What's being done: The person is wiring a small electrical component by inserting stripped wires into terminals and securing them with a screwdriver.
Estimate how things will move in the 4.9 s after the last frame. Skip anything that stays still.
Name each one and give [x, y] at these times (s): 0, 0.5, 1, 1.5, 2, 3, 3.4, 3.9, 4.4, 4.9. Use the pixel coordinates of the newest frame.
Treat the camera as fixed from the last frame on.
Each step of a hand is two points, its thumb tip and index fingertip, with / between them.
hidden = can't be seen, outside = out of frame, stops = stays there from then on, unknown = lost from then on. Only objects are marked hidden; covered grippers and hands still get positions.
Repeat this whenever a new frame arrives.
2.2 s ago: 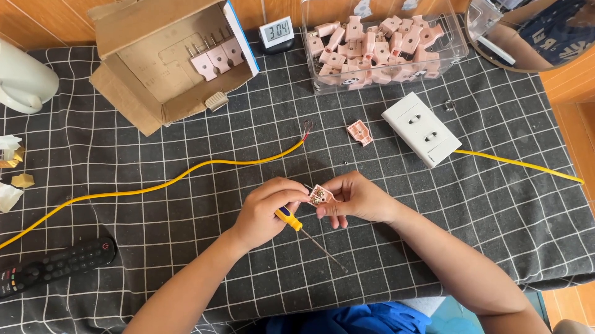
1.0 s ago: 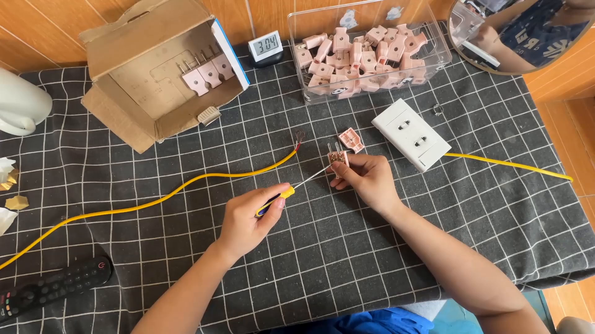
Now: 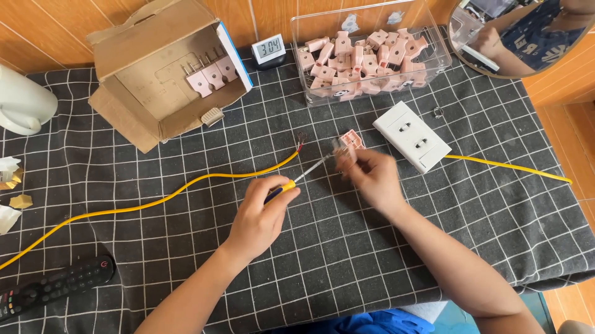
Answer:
yellow-handled screwdriver: [294, 183] [283, 175] stops
pink plug body with metal prongs: [342, 151] [353, 146] [325, 179] [326, 182] [319, 189] [319, 183] [314, 194] [308, 196] [298, 194] [309, 204]
pink plug cover: [353, 140] [338, 149] [304, 195] [298, 198] [301, 201] [297, 194] [304, 197] [307, 199] [299, 198] [308, 207]
left hand: [283, 197]/[297, 192] [272, 197]/[284, 182] [301, 203]/[305, 195] [291, 198]/[293, 197] [291, 199]/[292, 200] [302, 208]/[292, 178] [308, 210]/[301, 184] [313, 215]/[299, 185] [293, 194]/[281, 173] [302, 203]/[292, 178]
right hand: [341, 157]/[338, 161] [348, 144]/[347, 150] [315, 176]/[308, 190] [323, 180]/[308, 187] [319, 190]/[302, 193] [315, 186]/[307, 186] [318, 188]/[298, 190] [304, 209]/[294, 194] [348, 172]/[345, 165] [335, 175]/[333, 171]

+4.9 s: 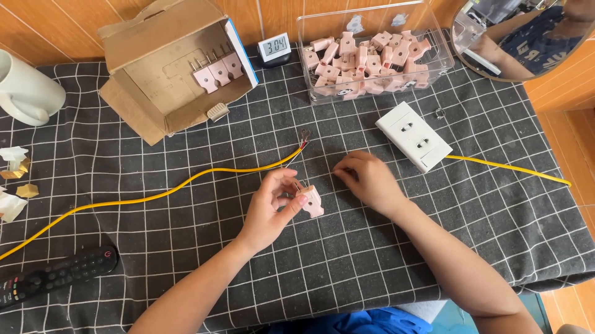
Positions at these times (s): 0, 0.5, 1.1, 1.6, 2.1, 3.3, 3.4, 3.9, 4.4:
yellow-handled screwdriver: [285, 167] [285, 167] [285, 167] [284, 168] [279, 160] [293, 186] stops
pink plug body with metal prongs: [311, 199] [314, 203] [309, 199] [335, 165] [344, 151] [338, 159] stops
pink plug cover: [311, 202] [312, 206] [309, 201] [335, 167] [344, 153] [334, 160] stops
left hand: [305, 199]/[295, 174] [308, 204]/[300, 177] [307, 202]/[299, 178] [282, 191]/[280, 170] [278, 175]/[270, 164] [285, 196]/[298, 193] [284, 196]/[287, 176] [290, 192]/[287, 169] [282, 190]/[296, 187]
right hand: [337, 172]/[335, 169] [316, 195]/[308, 197] [311, 217]/[306, 201] [332, 172]/[330, 166] [338, 163]/[341, 154] [331, 175]/[342, 161] stops

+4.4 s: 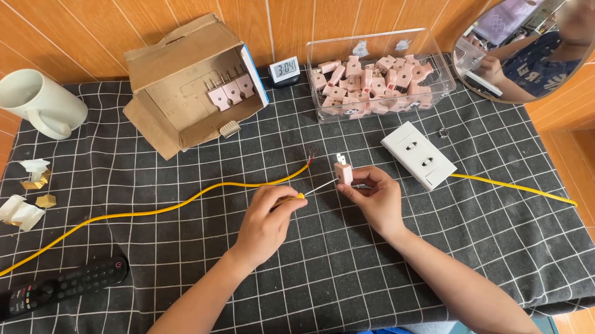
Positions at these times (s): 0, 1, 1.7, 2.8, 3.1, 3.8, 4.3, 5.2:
yellow-handled screwdriver: [302, 196] [301, 196] [302, 195] [310, 208] [310, 206] [310, 204] [311, 212] [312, 215]
pink plug body with metal prongs: [345, 173] [342, 175] [345, 172] [354, 169] [356, 173] [353, 171] [355, 167] [350, 171]
pink plug cover: [341, 174] [338, 176] [341, 173] [352, 172] [352, 175] [350, 173] [354, 169] [349, 173]
left hand: [292, 203]/[306, 201] [296, 203]/[304, 200] [299, 203]/[296, 180] [297, 207]/[320, 212] [298, 206]/[318, 209] [310, 216]/[316, 199] [307, 214]/[318, 231] [303, 213]/[319, 237]
right hand: [338, 188]/[349, 176] [338, 190]/[347, 179] [337, 186]/[347, 176] [345, 184]/[354, 175] [346, 188]/[358, 176] [345, 186]/[356, 172] [347, 179]/[349, 168] [344, 185]/[346, 173]

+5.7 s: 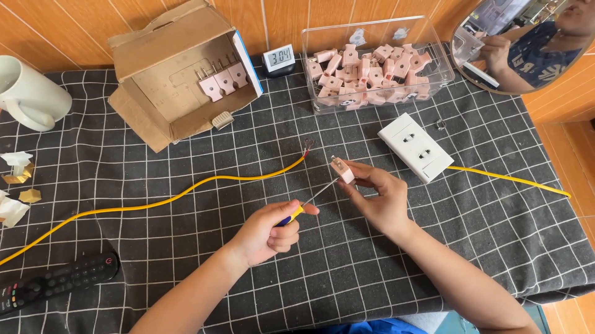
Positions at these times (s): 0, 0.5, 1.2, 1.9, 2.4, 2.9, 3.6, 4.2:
yellow-handled screwdriver: [301, 208] [302, 202] [305, 203] [303, 208] [303, 208] [304, 208] [302, 207] [301, 194]
pink plug body with metal prongs: [343, 170] [340, 173] [345, 171] [344, 175] [344, 175] [343, 176] [338, 176] [362, 154]
pink plug cover: [339, 173] [336, 175] [341, 173] [340, 177] [340, 177] [339, 177] [335, 178] [358, 154]
left hand: [296, 203]/[316, 212] [300, 210]/[309, 195] [300, 206]/[314, 205] [300, 212]/[317, 210] [300, 213]/[317, 209] [299, 214]/[315, 210] [301, 212]/[319, 200] [300, 201]/[309, 184]
right hand: [338, 184]/[348, 171] [340, 187]/[343, 177] [337, 186]/[347, 171] [336, 189]/[347, 175] [336, 189]/[347, 176] [336, 189]/[348, 175] [335, 188]/[343, 175] [350, 166]/[362, 155]

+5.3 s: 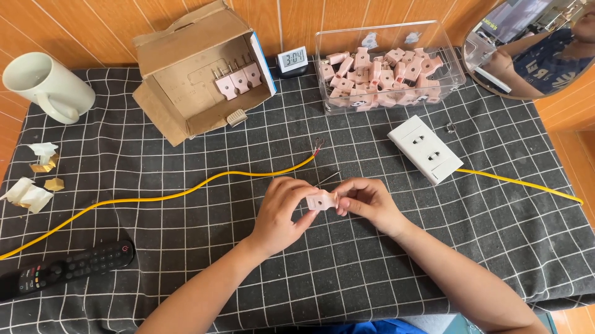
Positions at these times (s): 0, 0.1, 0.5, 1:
pink plug body with metal prongs: [321, 201] [323, 206] [322, 216] [326, 216]
pink plug cover: [321, 199] [321, 204] [319, 215] [323, 216]
left hand: [316, 207]/[318, 191] [316, 210]/[320, 193] [319, 216]/[325, 199] [321, 219]/[322, 204]
right hand: [338, 202]/[333, 196] [333, 214]/[332, 204] [327, 220]/[329, 214] [336, 221]/[337, 212]

